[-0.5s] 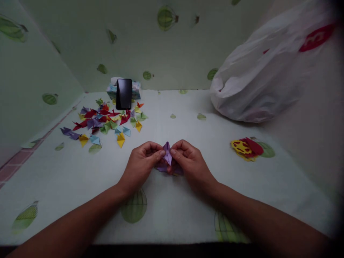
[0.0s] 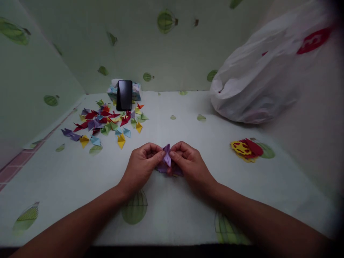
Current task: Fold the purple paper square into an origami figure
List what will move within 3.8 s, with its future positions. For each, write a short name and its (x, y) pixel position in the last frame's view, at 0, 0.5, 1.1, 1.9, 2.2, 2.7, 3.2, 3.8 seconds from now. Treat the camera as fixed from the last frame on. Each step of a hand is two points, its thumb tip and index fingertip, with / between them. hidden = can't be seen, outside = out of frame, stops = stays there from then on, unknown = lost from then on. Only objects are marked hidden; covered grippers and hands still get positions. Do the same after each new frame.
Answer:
left hand: (167, 152)/(164, 154) (167, 151)/(164, 155) (167, 153)/(163, 154) (167, 151)/(165, 150) (168, 152)/(165, 149) (169, 152)/(168, 158) (170, 154)/(167, 163) (166, 149)/(165, 153)

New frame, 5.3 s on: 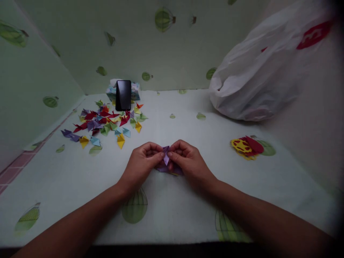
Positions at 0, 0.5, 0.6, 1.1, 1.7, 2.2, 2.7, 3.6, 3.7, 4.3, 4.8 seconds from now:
left hand: (167, 153)/(163, 152) (168, 152)/(161, 148) (168, 151)/(163, 152) (171, 153)/(167, 161) (169, 158)/(164, 163) (173, 158)/(163, 170) (173, 159)/(160, 171) (166, 150)/(165, 145) (166, 150)/(165, 146) (166, 154)/(163, 153) (165, 150)/(158, 148)
right hand: (166, 152)/(170, 154) (167, 152)/(171, 153) (167, 151)/(173, 152) (169, 150)/(174, 152) (167, 153)/(172, 151) (169, 152)/(175, 157) (169, 151)/(173, 155) (168, 149)/(171, 145) (166, 153)/(171, 149) (169, 155)/(170, 154) (171, 148)/(173, 146)

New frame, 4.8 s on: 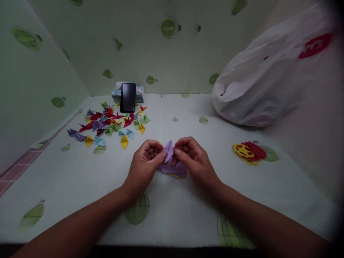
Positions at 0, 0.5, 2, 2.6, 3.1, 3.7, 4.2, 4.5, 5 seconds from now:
folded purple origami paper: (168, 152) (169, 153) (168, 155) (166, 158) (166, 159) (168, 159) (170, 154) stops
left hand: (169, 152)/(162, 150) (173, 154)/(169, 152) (171, 152)/(168, 156) (170, 151)/(167, 158) (168, 149)/(165, 159) (171, 151)/(169, 160) (174, 160)/(170, 150) stops
right hand: (175, 151)/(176, 149) (171, 151)/(175, 158) (171, 152)/(173, 157) (171, 152)/(173, 157) (169, 154)/(173, 159) (170, 153)/(174, 159) (176, 147)/(180, 155) stops

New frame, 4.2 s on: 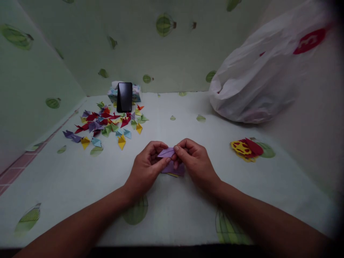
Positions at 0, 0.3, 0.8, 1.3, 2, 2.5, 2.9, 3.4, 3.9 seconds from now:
left hand: (171, 159)/(167, 150) (171, 157)/(167, 150) (171, 158)/(167, 151) (171, 157)/(167, 150) (163, 147)/(158, 147) (169, 153)/(163, 152) (169, 153)/(164, 151) (171, 151)/(168, 158) (168, 150)/(166, 158)
right hand: (173, 146)/(177, 154) (172, 146)/(177, 153) (172, 147)/(177, 154) (172, 148)/(176, 155) (166, 155)/(171, 160) (169, 149)/(171, 155) (167, 151)/(172, 156) (171, 148)/(175, 153) (168, 150)/(173, 156)

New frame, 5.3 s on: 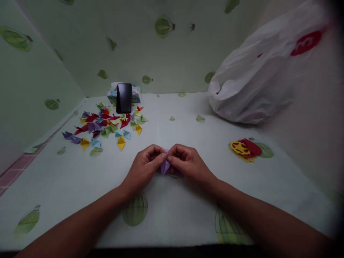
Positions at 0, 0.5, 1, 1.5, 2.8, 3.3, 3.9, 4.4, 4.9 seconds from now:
folded purple origami paper: (166, 163) (164, 164) (164, 163) (165, 155) (166, 156) (168, 157) (164, 157) (164, 155) (168, 160)
left hand: (169, 154)/(167, 157) (166, 153)/(163, 162) (167, 153)/(165, 161) (165, 150)/(161, 157) (167, 152)/(163, 161) (174, 162)/(169, 167) (161, 145)/(159, 155) (163, 148)/(161, 155) (167, 151)/(166, 157)
right hand: (166, 157)/(172, 161) (162, 160)/(169, 164) (164, 158)/(169, 162) (166, 152)/(168, 156) (165, 155)/(173, 163) (168, 150)/(172, 159) (166, 152)/(172, 160) (163, 156)/(169, 162) (167, 153)/(173, 160)

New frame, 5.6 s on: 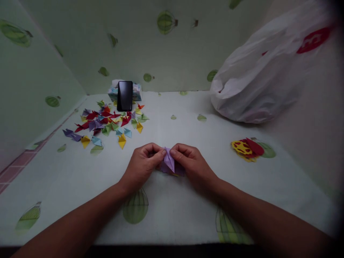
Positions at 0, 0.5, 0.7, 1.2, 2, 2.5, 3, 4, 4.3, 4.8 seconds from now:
folded purple origami paper: (169, 160) (168, 158) (170, 154) (170, 155) (171, 154) (164, 154) (164, 154) (163, 160) (163, 157) (168, 155)
left hand: (168, 151)/(165, 157) (167, 148)/(165, 154) (170, 151)/(169, 155) (170, 152)/(166, 159) (171, 153)/(169, 160) (165, 149)/(160, 156) (165, 149)/(162, 157) (159, 143)/(156, 157) (157, 140)/(157, 154) (166, 148)/(164, 158)
right hand: (169, 149)/(173, 160) (167, 152)/(171, 160) (170, 148)/(174, 157) (169, 150)/(174, 159) (171, 149)/(176, 158) (164, 154)/(169, 161) (164, 154)/(170, 163) (162, 161)/(170, 166) (164, 156)/(172, 162) (170, 146)/(173, 155)

